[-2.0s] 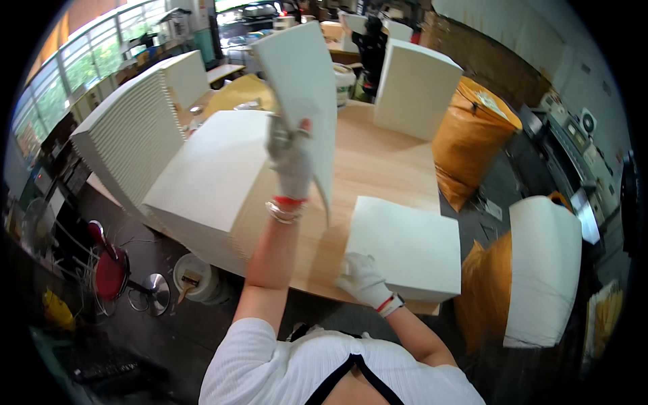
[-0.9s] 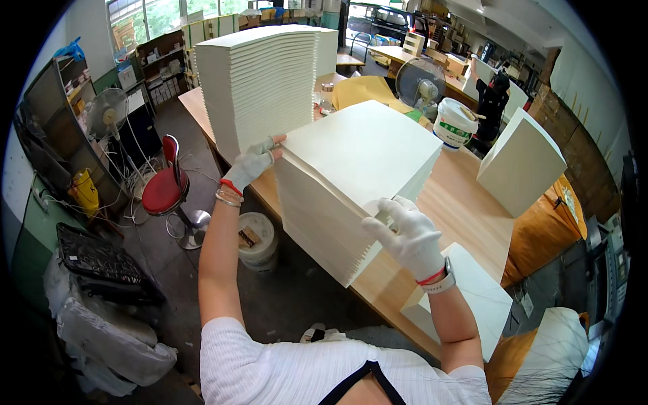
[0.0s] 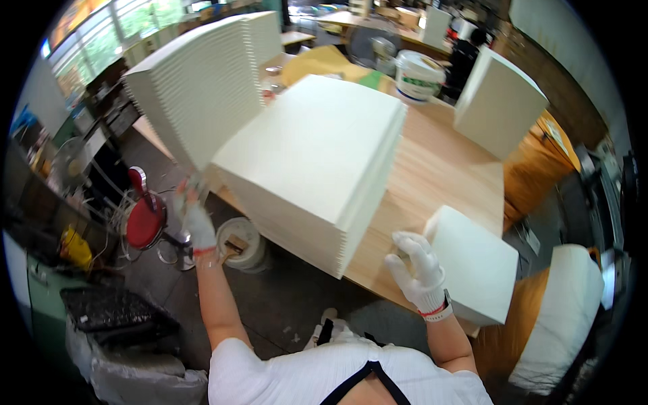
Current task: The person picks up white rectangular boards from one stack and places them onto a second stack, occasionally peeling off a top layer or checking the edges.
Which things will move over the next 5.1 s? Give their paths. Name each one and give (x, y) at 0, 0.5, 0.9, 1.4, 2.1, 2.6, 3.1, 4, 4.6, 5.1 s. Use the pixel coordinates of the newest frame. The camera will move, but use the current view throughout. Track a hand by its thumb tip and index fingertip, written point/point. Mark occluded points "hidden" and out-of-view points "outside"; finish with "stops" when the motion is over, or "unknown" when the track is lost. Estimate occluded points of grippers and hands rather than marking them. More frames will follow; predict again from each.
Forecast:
left hand: (194, 188)/(187, 176) (334, 375)/(330, 374) (343, 372)/(338, 371) (326, 324)/(320, 318) (480, 299)/(481, 297) (472, 301)/(480, 290) (474, 304)/(488, 294) (478, 298)/(491, 295) (476, 297)/(489, 294) (476, 304)/(487, 296)
right hand: (389, 257)/(395, 239) (491, 321)/(491, 314) (493, 320)/(493, 313) (501, 328)/(501, 326) (510, 295)/(511, 298) (510, 299)/(517, 293) stops

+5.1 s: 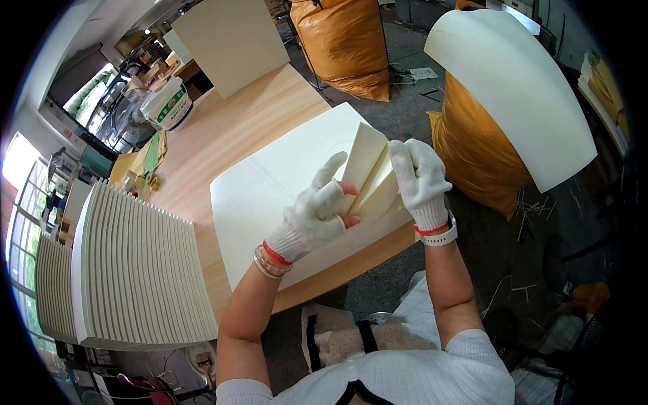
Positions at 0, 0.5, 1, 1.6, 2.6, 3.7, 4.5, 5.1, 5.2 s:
bundle of white paper sheets: (295, 181) (295, 181) (294, 180) (295, 180) (300, 182) (137, 150) (50, 216) (87, 265) (86, 265)
left hand: (354, 222)/(352, 198) (353, 215)/(358, 185) (347, 213)/(357, 191) (349, 216)/(355, 192) (358, 203)/(361, 176) (86, 160)/(80, 153) (31, 223)/(23, 199) (89, 327)/(85, 317) (89, 328)/(85, 317)
right hand: (393, 158)/(389, 140) (392, 154)/(392, 149) (393, 156)/(391, 145) (394, 151)/(395, 157) (371, 207)/(365, 202) (256, 293)/(243, 274) (72, 240)/(69, 222) (98, 320)/(93, 275) (98, 317)/(93, 274)

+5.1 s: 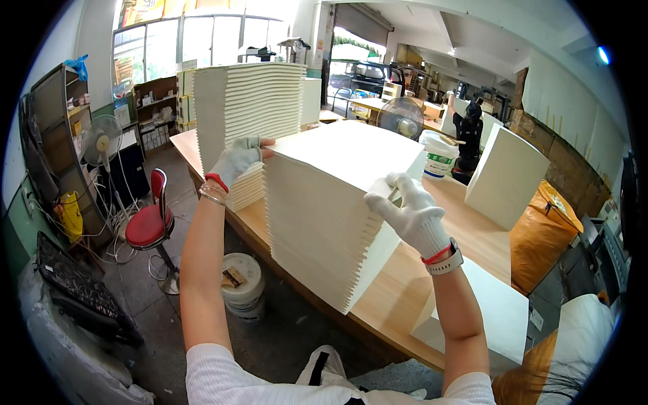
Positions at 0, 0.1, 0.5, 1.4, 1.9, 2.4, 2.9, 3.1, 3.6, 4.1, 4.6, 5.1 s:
bundle of white paper sheets: (493, 309) (493, 309) (493, 309) (493, 309) (493, 309) (504, 307) stops
left hand: (265, 153)/(271, 146) (266, 154)/(272, 146) (267, 151)/(270, 146) (247, 143)/(243, 131) (461, 334)/(473, 333) (491, 342)/(493, 340) (487, 347)/(495, 338) (489, 346)/(508, 333) (489, 346)/(501, 341) stops
right hand: (367, 200)/(392, 183) (367, 199)/(393, 182) (364, 200)/(390, 191) (414, 241)/(420, 223) (513, 360)/(514, 364) (525, 332)/(526, 339) (531, 336)/(533, 332) stops

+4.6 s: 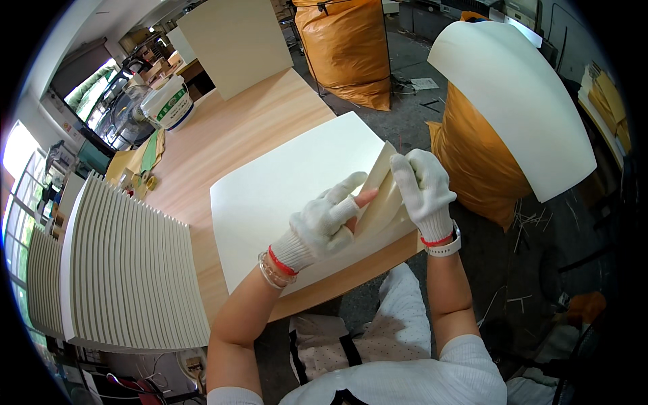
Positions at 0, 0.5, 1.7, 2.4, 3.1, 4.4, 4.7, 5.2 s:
bundle of white paper sheets: (300, 187) (301, 187) (301, 187) (302, 187) (294, 193) (64, 70) (38, 189) (80, 245)
left hand: (356, 231)/(364, 208) (356, 226)/(369, 202) (350, 224)/(366, 209) (358, 229)/(365, 206) (355, 219)/(358, 189) unknown
right hand: (399, 168)/(396, 159) (399, 166)/(395, 158) (401, 165)/(400, 163) (401, 163)/(400, 163) (366, 216)/(362, 207) (110, 176)/(100, 160) (49, 219)/(49, 200) (76, 301)/(83, 274)

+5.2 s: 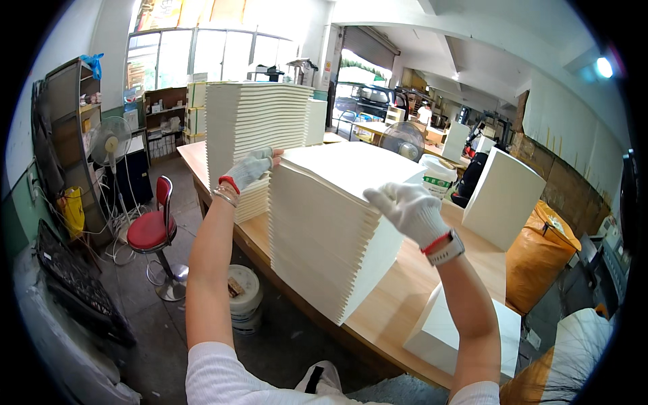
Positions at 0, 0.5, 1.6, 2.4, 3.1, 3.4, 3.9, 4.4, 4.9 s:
left hand: (277, 161)/(279, 154) (272, 162)/(274, 158) (478, 359)/(482, 357) (480, 361)/(487, 353) (480, 360)/(492, 356) (483, 358)/(498, 354) (481, 362)/(493, 356) stops
right hand: (367, 195)/(382, 197) (359, 206)/(373, 208) (506, 372)/(507, 377) (520, 352)/(524, 346) (519, 354)/(520, 351) stops

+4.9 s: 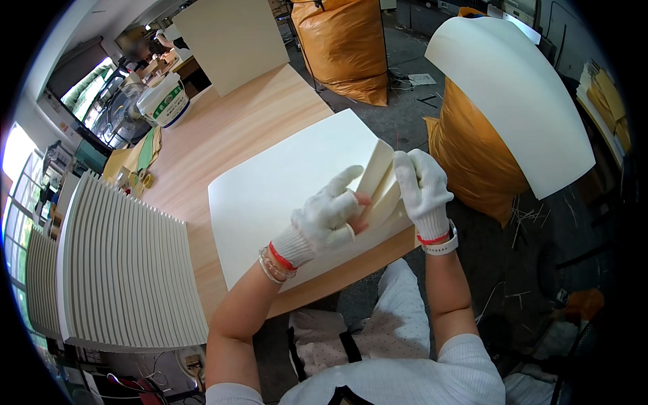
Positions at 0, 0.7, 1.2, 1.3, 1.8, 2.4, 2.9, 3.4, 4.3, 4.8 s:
bundle of white paper sheets: (298, 185) (297, 186) (298, 185) (298, 184) (299, 185) (269, 185) (139, 191) (76, 149) (74, 251) (73, 259)
left hand: (355, 225)/(365, 203) (356, 219)/(363, 197) (356, 218)/(362, 199) (358, 223)/(364, 202) (351, 222)/(365, 198) (314, 197)/(318, 155) (108, 228)/(95, 221) (43, 171)/(25, 160) (57, 311)/(55, 304) (72, 322)/(70, 317)
right hand: (399, 163)/(397, 163) (397, 162)/(401, 170) (398, 162)/(400, 170) (398, 162)/(402, 172) (402, 161)/(404, 166) (334, 239)/(324, 227) (247, 295)/(242, 284) (224, 279)/(214, 246) (65, 250)/(76, 238) (80, 316)/(77, 282)

